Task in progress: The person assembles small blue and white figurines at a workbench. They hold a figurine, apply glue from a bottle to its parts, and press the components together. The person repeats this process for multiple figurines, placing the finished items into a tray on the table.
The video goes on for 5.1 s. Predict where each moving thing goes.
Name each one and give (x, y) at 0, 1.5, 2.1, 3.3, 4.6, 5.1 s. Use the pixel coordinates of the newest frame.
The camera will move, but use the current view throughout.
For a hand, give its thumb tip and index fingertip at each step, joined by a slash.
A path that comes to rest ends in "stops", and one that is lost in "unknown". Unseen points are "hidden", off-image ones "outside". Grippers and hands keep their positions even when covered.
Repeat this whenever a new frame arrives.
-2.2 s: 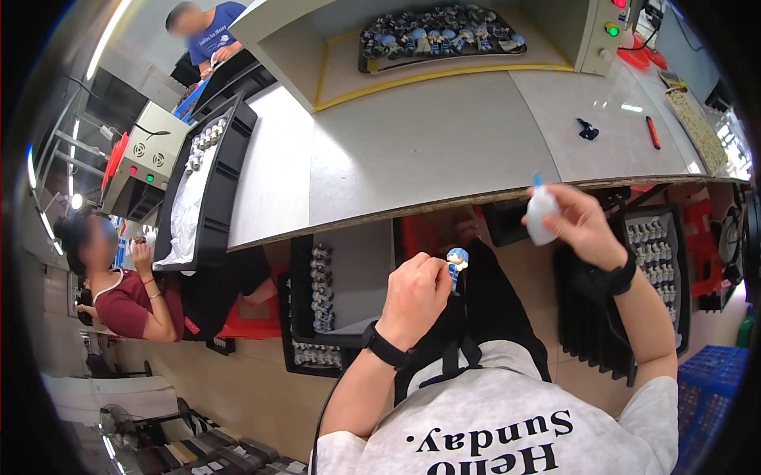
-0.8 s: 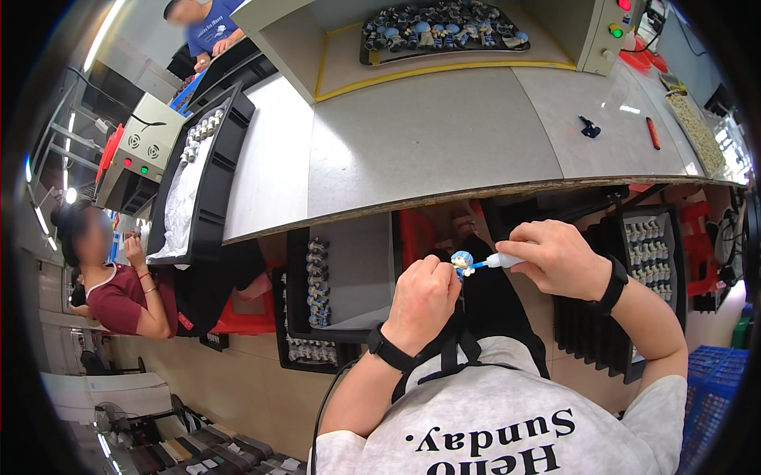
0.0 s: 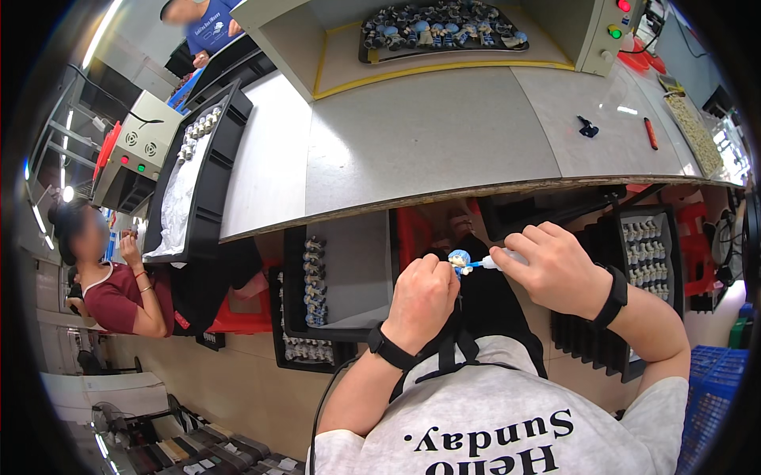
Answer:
translucent glue bottle with blue nozzle: (499, 260) (622, 118) stops
blue and white figurine: (459, 266) (466, 264) (471, 265) (475, 277) (474, 299) (474, 299)
left hand: (451, 274)/(449, 274) (451, 271)/(454, 270) (461, 275)/(463, 271) (468, 288)/(471, 281) (469, 300)/(466, 302) (467, 300)/(465, 303)
right hand: (516, 269)/(501, 254) (617, 112)/(636, 101) (483, 278)/(482, 263) (483, 289)/(486, 273) (481, 313)/(489, 300) (481, 314)/(491, 302)

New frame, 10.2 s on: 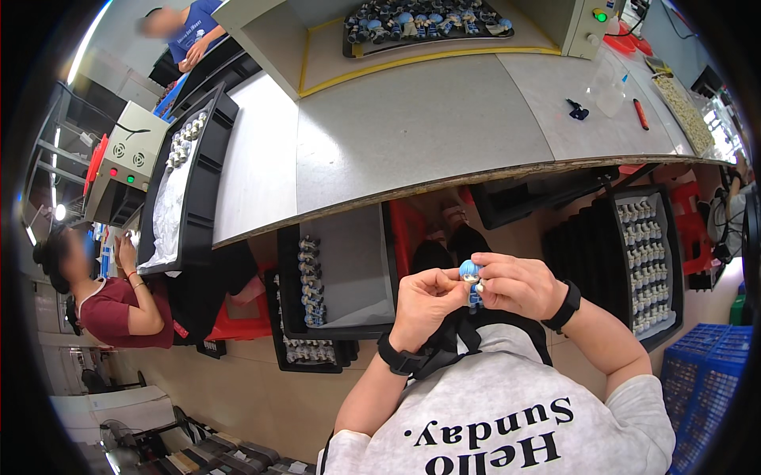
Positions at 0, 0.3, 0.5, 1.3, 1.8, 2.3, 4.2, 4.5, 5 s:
blue and white figurine: (472, 283) (473, 273) (472, 270) (458, 263) (439, 260) (427, 261) (436, 259) stops
left hand: (465, 286)/(462, 292) (461, 279)/(458, 266) (458, 273)/(455, 248) (451, 272)/(445, 245) (435, 268)/(431, 246) (422, 267)/(419, 241) (423, 260)/(423, 242) stops
right hand: (481, 295)/(489, 283) (488, 283)/(491, 271) (487, 280)/(489, 267) (465, 284)/(465, 262) (449, 277)/(448, 258) (432, 278)/(431, 255) (443, 274)/(443, 256) (443, 275)/(435, 256) (442, 274)/(435, 246)

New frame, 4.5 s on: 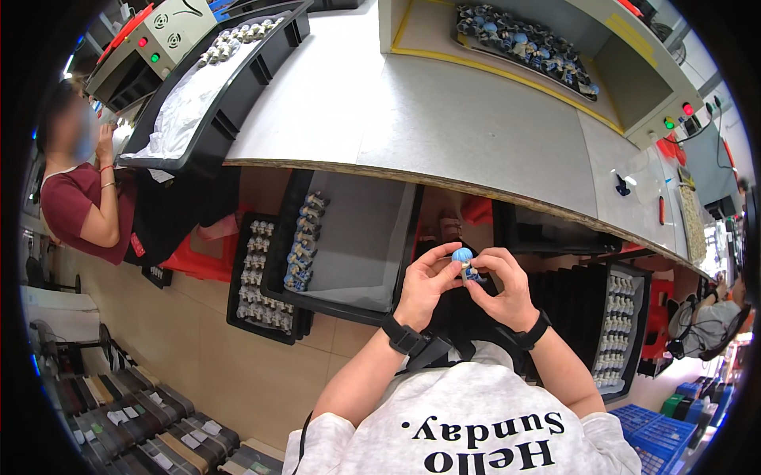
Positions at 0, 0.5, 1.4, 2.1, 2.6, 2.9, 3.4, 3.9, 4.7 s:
blue and white figurine: (467, 265) (470, 263) (467, 264) (472, 267) (473, 273) (473, 270) (417, 251) (393, 240) (367, 207)
left hand: (457, 262)/(460, 243) (458, 259)/(461, 242) (457, 261)/(461, 243) (463, 265)/(465, 243) (466, 268)/(470, 245) (467, 268)/(472, 245) (407, 244)/(411, 228) (386, 230)/(388, 222) (352, 198)/(354, 193)
right hand: (471, 282)/(475, 261) (472, 280)/(479, 251) (476, 279)/(477, 271) (496, 284)/(503, 274) (481, 324)/(504, 317) (475, 328)/(492, 317) (475, 313)/(495, 308) (483, 293)/(500, 292) (480, 277)/(485, 262)

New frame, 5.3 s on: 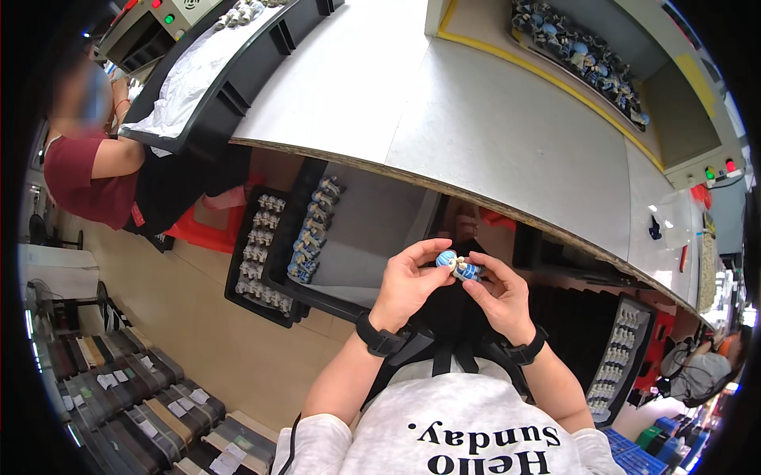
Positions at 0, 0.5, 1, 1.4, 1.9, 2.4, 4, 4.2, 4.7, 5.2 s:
blue and white figurine: (458, 266) (457, 269) (463, 274) (462, 274) (417, 239) hidden hidden hidden hidden hidden
blue and white figurine: hidden hidden hidden hidden hidden hidden (616, 140) (581, 236) (545, 287) (523, 279)
left hand: (447, 266)/(450, 244) (449, 272)/(450, 250) (459, 285)/(457, 259) (453, 279)/(452, 260) (415, 243)/(408, 226) (335, 174)/(324, 172) (472, 288)/(481, 278) (515, 279)/(531, 257) (360, 344)/(357, 345) (348, 360)/(346, 366)
right hand: (465, 284)/(468, 255) (463, 282)/(466, 255) (466, 279)/(467, 262) (465, 281)/(468, 264) (477, 288)/(487, 259) (557, 298)/(565, 278) (620, 174)/(630, 147) (580, 271)/(601, 245) (536, 315)/(556, 299) (521, 308)/(536, 286)

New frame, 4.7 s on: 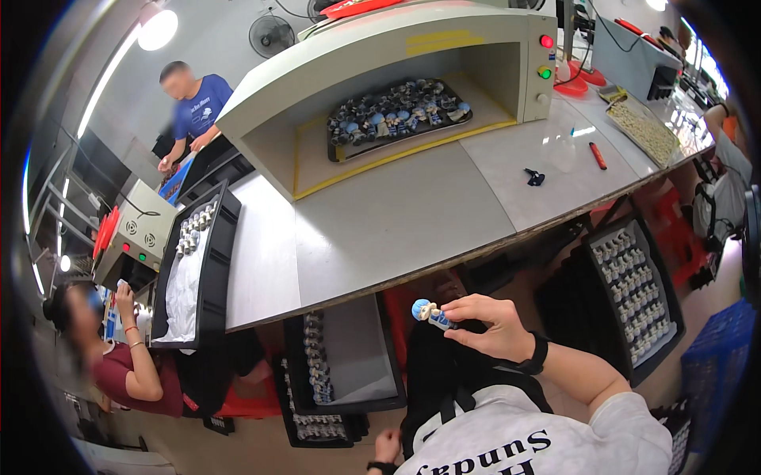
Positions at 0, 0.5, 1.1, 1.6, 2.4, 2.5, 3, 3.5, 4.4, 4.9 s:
blue and white figurine: (433, 315) (423, 319) (434, 310) (435, 304) (427, 327) (427, 327) (428, 331) (430, 331) (426, 337) (429, 338)
left hand: (402, 430)/(402, 433) (408, 448)/(411, 454) (408, 449)/(413, 455) (411, 455)/(416, 462) (407, 331)/(409, 311) (409, 329)/(411, 310) (411, 330)/(414, 310) (414, 332)/(415, 311) (410, 337)/(412, 315) (411, 339)/(414, 316)
right hand: (448, 336)/(446, 317) (441, 337)/(436, 316) (449, 327)/(444, 306) (451, 323)/(446, 302) (443, 344)/(439, 319) (441, 347)/(438, 320) (439, 350)/(436, 326) (441, 350)/(438, 324) (441, 351)/(435, 336) (443, 350)/(437, 333)

